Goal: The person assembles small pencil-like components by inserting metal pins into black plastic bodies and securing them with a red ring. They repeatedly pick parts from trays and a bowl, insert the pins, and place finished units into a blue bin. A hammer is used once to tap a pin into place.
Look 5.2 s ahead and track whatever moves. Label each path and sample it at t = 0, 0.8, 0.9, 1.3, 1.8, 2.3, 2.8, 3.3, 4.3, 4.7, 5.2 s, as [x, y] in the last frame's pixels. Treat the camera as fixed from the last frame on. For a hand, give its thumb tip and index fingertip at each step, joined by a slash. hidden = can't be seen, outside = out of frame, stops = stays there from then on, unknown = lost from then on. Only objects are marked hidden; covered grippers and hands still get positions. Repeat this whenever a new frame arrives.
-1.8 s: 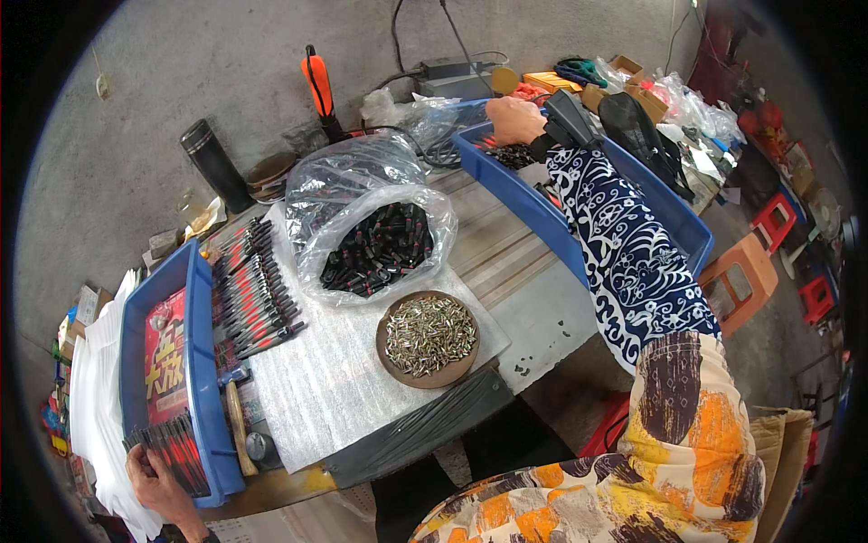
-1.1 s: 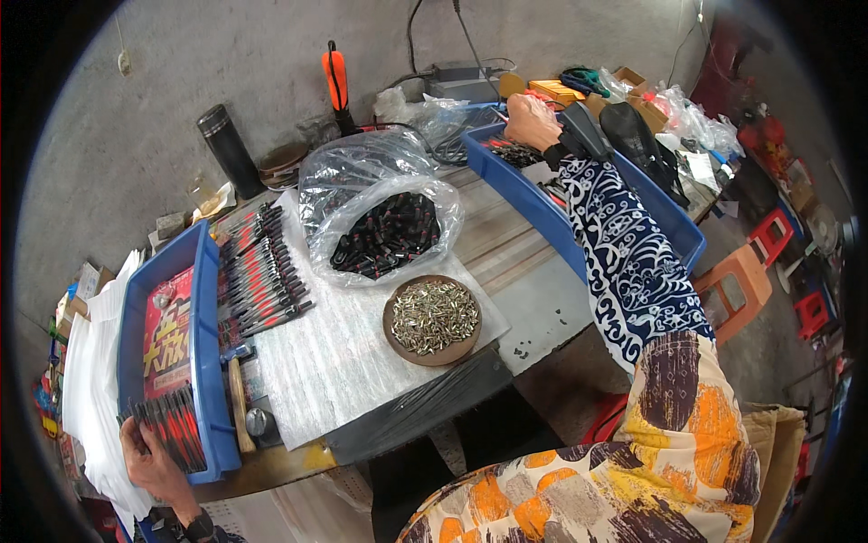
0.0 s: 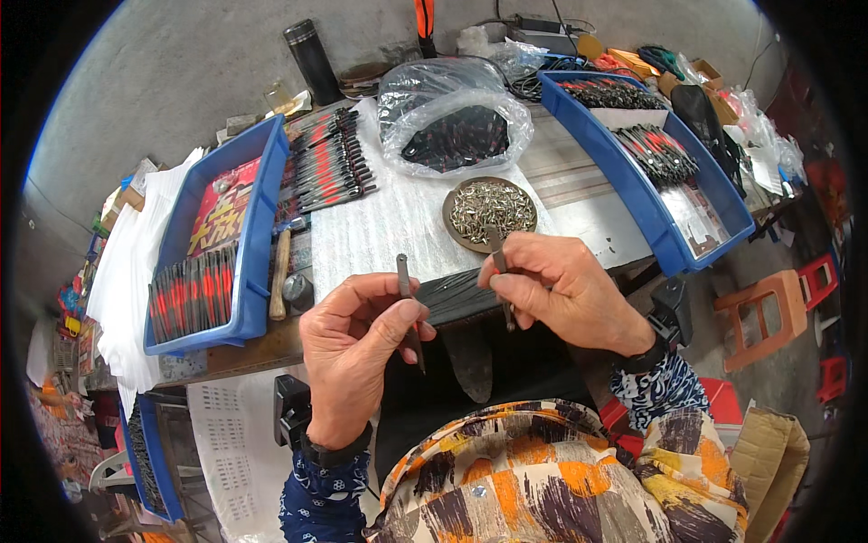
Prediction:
grey and red compass leg: [411, 312] [447, 315] [448, 317] [449, 318] [443, 299] [433, 288] [386, 242] [366, 238] [419, 314] [434, 298] [430, 338]
grey and red compass leg: [502, 277] [459, 312] [459, 314] [460, 316] [454, 299] [443, 286] [395, 240] [376, 236] [428, 314] [441, 298] [438, 339]
left hand: [410, 301]/[412, 286] [440, 310]/[447, 296] [441, 308]/[446, 297] [445, 313]/[451, 297] [438, 289]/[446, 278] [431, 269]/[432, 256] [370, 222]/[378, 208] [351, 215]/[360, 204] [416, 289]/[424, 283] [444, 299]/[439, 283] [434, 331]/[447, 322]
right hand: [495, 284]/[490, 281] [454, 326]/[429, 268] [453, 328]/[429, 269] [454, 327]/[432, 271] [448, 306]/[423, 253] [434, 290]/[406, 240] [385, 243]/[354, 198] [361, 236]/[331, 195] [420, 266]/[406, 256] [439, 273]/[435, 265] [450, 314]/[438, 299]

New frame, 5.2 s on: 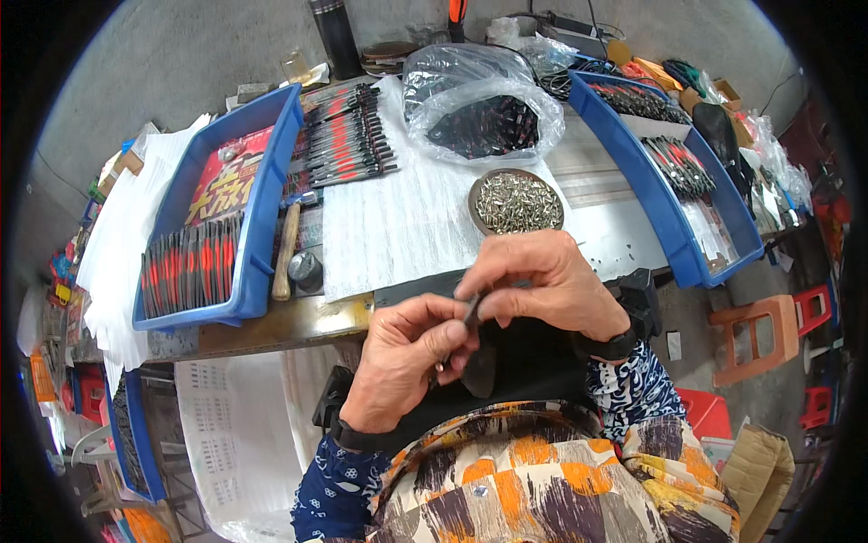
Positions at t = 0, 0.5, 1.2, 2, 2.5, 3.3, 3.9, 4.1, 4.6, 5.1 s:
grey and red compass leg: [454, 333] [454, 328] [409, 305] [387, 288] [403, 307] [452, 342] [459, 346] [460, 348] [463, 354] [467, 368]
grey and red compass leg: [462, 334] [462, 331] [414, 310] [392, 291] [408, 311] [456, 347] [463, 351] [463, 353] [466, 357] [469, 371]
black plastic compass head with red ring: hidden hidden hidden [511, 111] [534, 177] [517, 311] [508, 320] [503, 326] [493, 338] [496, 352]
left hand: [459, 324]/[471, 316] [471, 331]/[467, 309] [428, 303]/[422, 282] [401, 291]/[396, 270] [423, 312]/[415, 290] [461, 349]/[461, 327] [467, 351]/[470, 331] [469, 352]/[471, 332] [470, 359]/[473, 339] [474, 373]/[476, 354]
right hand: [479, 309]/[467, 292] [489, 313]/[478, 298] [522, 152]/[519, 144] [510, 114]/[511, 106] [531, 195]/[521, 173] [510, 322]/[506, 304] [508, 313]/[497, 306] [505, 309]/[496, 310] [497, 321]/[491, 327] [497, 361]/[490, 350]

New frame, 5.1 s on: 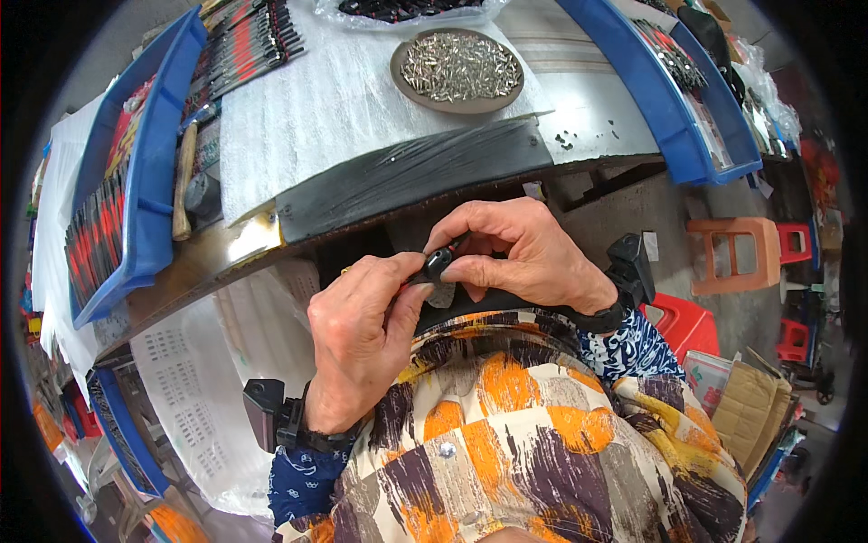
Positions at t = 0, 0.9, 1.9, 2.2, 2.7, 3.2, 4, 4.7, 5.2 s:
grey and red compass leg: [407, 282] [418, 305] [402, 274] [364, 250] [349, 240] [364, 231] [408, 248] hidden hidden
grey and red compass leg: [411, 285] [421, 309] [406, 279] [368, 255] [354, 244] [367, 236] [411, 251] hidden hidden
black plastic compass head with red ring: [443, 257] [451, 285] [446, 247] [408, 221] [392, 209] [407, 196] [440, 223] [452, 224] [458, 217]
small metal pin: hidden hidden hidden hidden hidden [484, 118] [453, 210] hidden hidden
left hand: [419, 287]/[416, 263] [433, 306]/[429, 286] [419, 271]/[415, 245] [387, 248]/[377, 221] [370, 236]/[363, 209] [385, 224]/[373, 195] [420, 250]/[419, 216] [434, 238]/[440, 205] [440, 229]/[445, 197]
right hand: [446, 269]/[436, 255] [453, 298]/[445, 274] [465, 246]/[456, 214] [503, 125]/[504, 100] [500, 120]/[499, 102] [497, 116]/[497, 107] [463, 214]/[475, 187] [483, 224]/[477, 195] [464, 205]/[464, 193]

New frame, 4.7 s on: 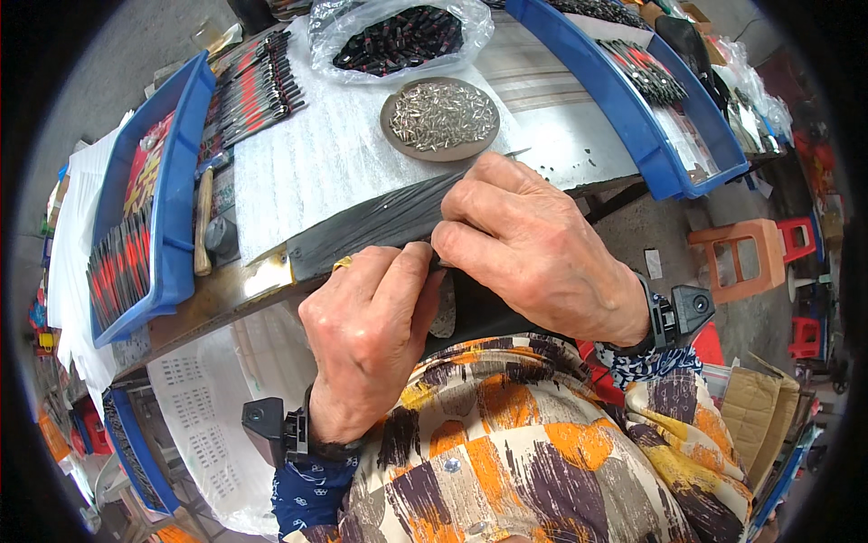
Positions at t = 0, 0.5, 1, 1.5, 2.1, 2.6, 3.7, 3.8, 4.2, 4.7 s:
black plastic compass head with red ring: [435, 262] [441, 256] [447, 237] [445, 217] [445, 214] [446, 220] [444, 241] stops
small metal pin: hidden hidden hidden hidden hidden [463, 179] [450, 223] [448, 228] hidden hidden
left hand: [423, 275]/[424, 247] [427, 267]/[427, 240] [433, 251]/[433, 221] [419, 249]/[416, 219] [422, 242]/[418, 216] [425, 248]/[418, 223] [434, 263]/[434, 235] stops
right hand: [463, 261]/[453, 237] [445, 245]/[446, 234] [452, 220]/[445, 235] [480, 168]/[478, 138] [478, 162]/[476, 146] [474, 181]/[483, 166] [486, 265]/[472, 223] [487, 265]/[470, 225] [473, 246]/[462, 217] [456, 222]/[446, 228]

